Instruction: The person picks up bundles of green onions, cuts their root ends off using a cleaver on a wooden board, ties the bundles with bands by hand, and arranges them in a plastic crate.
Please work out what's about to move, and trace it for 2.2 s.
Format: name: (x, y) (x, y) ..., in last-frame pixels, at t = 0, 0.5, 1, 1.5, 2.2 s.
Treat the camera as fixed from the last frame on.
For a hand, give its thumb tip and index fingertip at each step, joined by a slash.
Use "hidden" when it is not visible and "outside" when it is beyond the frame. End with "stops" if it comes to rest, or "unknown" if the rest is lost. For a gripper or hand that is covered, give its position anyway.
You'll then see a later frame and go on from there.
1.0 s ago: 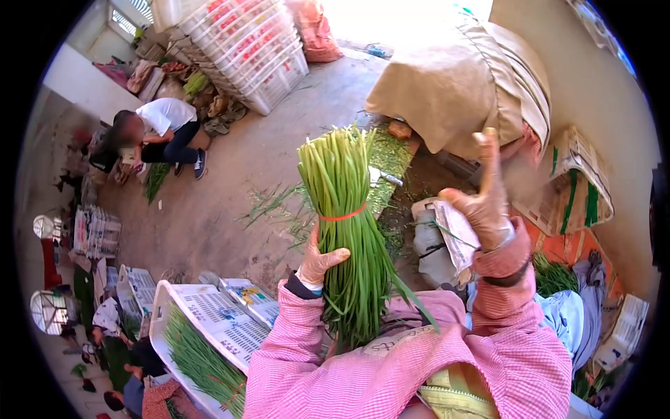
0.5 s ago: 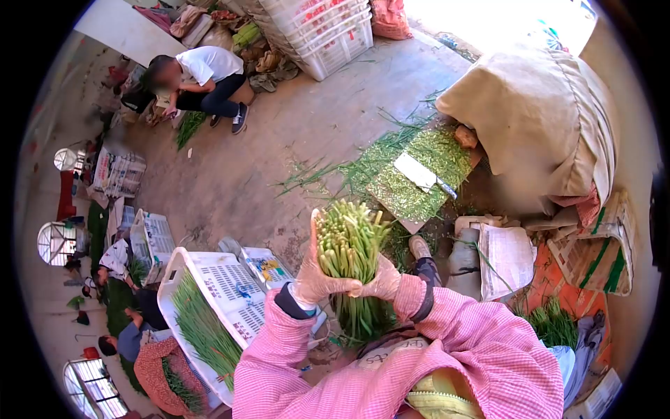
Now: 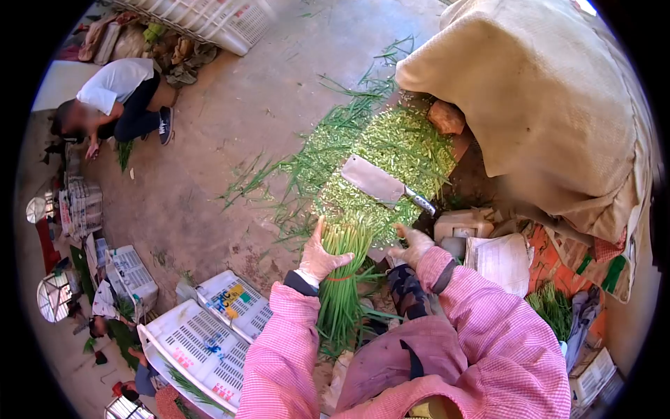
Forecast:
banded bundle of green onions: (341, 281) (336, 228) (334, 233) (333, 236) (330, 237)
metal cleaver: (382, 184) (376, 180) (415, 169) (388, 214) (356, 196)
left hand: (351, 257)/(324, 217) (369, 225)/(353, 200) stops
right hand: (389, 257)/(393, 228) (408, 195)/(405, 189) (436, 198)/(436, 190) (415, 238)/(413, 231) (384, 212)/(383, 212)

